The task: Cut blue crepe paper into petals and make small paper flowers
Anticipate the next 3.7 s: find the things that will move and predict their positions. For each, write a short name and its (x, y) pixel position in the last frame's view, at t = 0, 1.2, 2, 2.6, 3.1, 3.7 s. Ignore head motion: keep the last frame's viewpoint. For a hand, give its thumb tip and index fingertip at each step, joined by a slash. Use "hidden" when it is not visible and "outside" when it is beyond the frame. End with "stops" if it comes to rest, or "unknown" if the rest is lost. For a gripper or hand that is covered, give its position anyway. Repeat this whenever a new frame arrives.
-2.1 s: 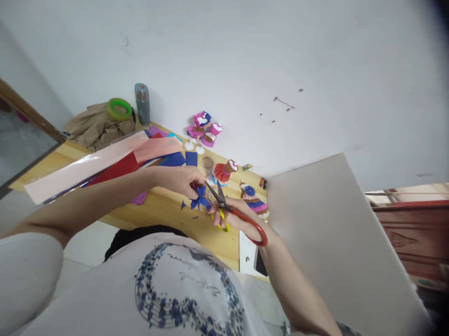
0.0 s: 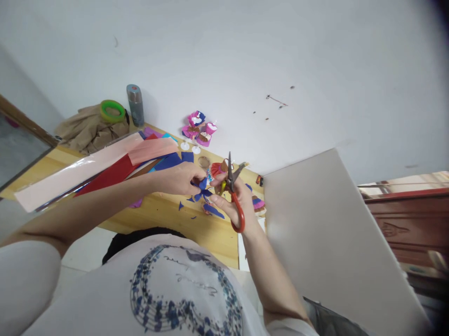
blue crepe paper flower: (203, 189) (210, 184) (209, 181) (210, 182) (206, 183) (205, 185)
right hand: (209, 196)/(216, 183) (216, 182)/(223, 170) (214, 181)/(222, 171) (214, 182)/(222, 171) (213, 182)/(219, 173) (211, 182)/(219, 172)

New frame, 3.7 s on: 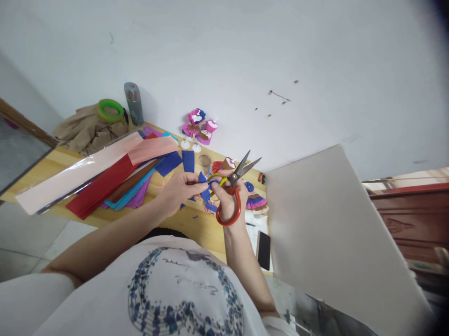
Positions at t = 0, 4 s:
red and yellow scissors: (232, 179) (181, 167)
blue crepe paper flower: (206, 186) (135, 179)
left hand: (211, 187)/(206, 191) (134, 175)/(135, 173)
right hand: (212, 183)/(220, 173) (149, 197)/(149, 192)

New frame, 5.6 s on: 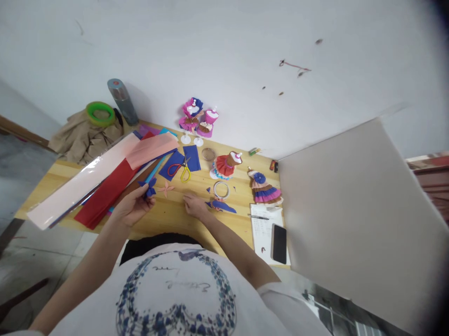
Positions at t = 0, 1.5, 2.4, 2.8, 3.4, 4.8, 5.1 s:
blue crepe paper flower: (149, 189) (157, 187) (162, 190) (157, 192) (160, 191) (159, 195) (158, 196)
long blue paper offcut: (224, 206) (224, 206) (210, 204) (207, 211) stops
left hand: (148, 187)/(146, 186) (155, 186)/(155, 184) (161, 188)/(163, 186) (157, 191)/(157, 189) (159, 190)/(159, 187) (159, 192)/(161, 192) (157, 192)/(158, 192)

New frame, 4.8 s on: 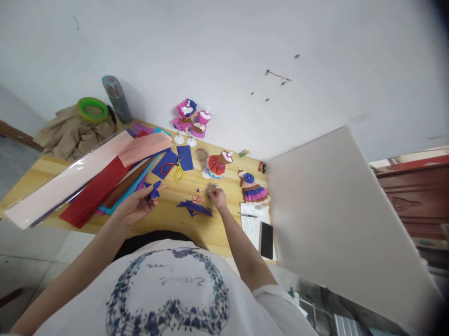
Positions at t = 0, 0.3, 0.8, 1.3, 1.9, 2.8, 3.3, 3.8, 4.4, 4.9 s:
blue crepe paper flower: (153, 190) (151, 191) (154, 191) (155, 190) (157, 190) (147, 192) (154, 193) (157, 190) (161, 190) (189, 186)
small blue paper scraps: (187, 205) (187, 205) (187, 205) (187, 205) (187, 205) (185, 204) (193, 208) hidden hidden (206, 208)
left hand: (153, 188)/(154, 188) (151, 188)/(152, 187) (153, 188)/(157, 185) (154, 188)/(159, 184) (157, 187)/(163, 181) (147, 190)/(147, 189) (152, 191)/(155, 190) (156, 188)/(160, 186) (162, 187)/(166, 182) (195, 184)/(190, 188)
right hand: (208, 190)/(210, 186) (207, 196)/(209, 193) (203, 197)/(205, 193) (194, 205)/(192, 203) (213, 210)/(214, 208) (182, 201)/(179, 199) (190, 210)/(194, 199) (180, 212)/(180, 206) (186, 198)/(187, 195) (209, 184)/(203, 195)

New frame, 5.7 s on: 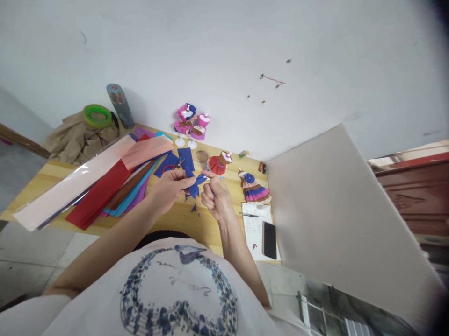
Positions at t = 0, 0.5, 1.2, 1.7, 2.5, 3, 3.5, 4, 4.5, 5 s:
blue crepe paper flower: (194, 185) (187, 185) (175, 186) (167, 186) (171, 187) (173, 187) (175, 188) (178, 189) (173, 191) (172, 191)
left hand: (200, 180)/(195, 182) (192, 181)/(188, 183) (179, 182)/(175, 183) (169, 181)/(170, 182) (173, 183)/(172, 183) (175, 184)/(174, 184) (178, 185)/(175, 187) (181, 186)/(180, 189) (177, 187)/(176, 187) (174, 188)/(172, 190)
right hand: (209, 176)/(202, 176) (194, 204)/(195, 201) (181, 193)/(183, 189) (172, 194)/(173, 189) unknown

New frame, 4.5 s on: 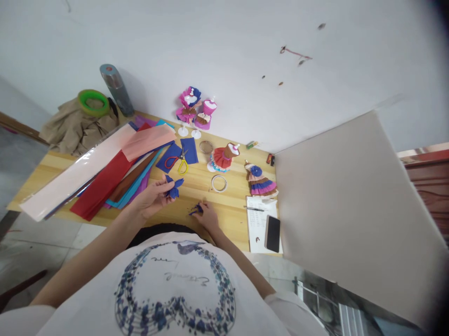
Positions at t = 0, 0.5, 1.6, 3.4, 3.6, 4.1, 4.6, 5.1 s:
blue crepe paper flower: (174, 187) (172, 187) (172, 188) (180, 186) (189, 182) (207, 183) (205, 185) (210, 189)
small blue paper scraps: (197, 209) (192, 203) (196, 212) (229, 203) (229, 205) hidden hidden hidden
left hand: (177, 183)/(177, 183) (175, 184)/(172, 185) (174, 185)/(169, 186) (185, 181)/(181, 182) (194, 180)/(190, 183) (211, 183)/(204, 187) (205, 188)/(197, 199) (214, 194)/(205, 201)
right hand: (195, 211)/(197, 204) (189, 201)/(190, 200) (196, 209)/(195, 207) (226, 197)/(229, 195) (225, 200)/(228, 199) (227, 185)/(223, 183) (208, 185)/(208, 183) (223, 200)/(224, 178)

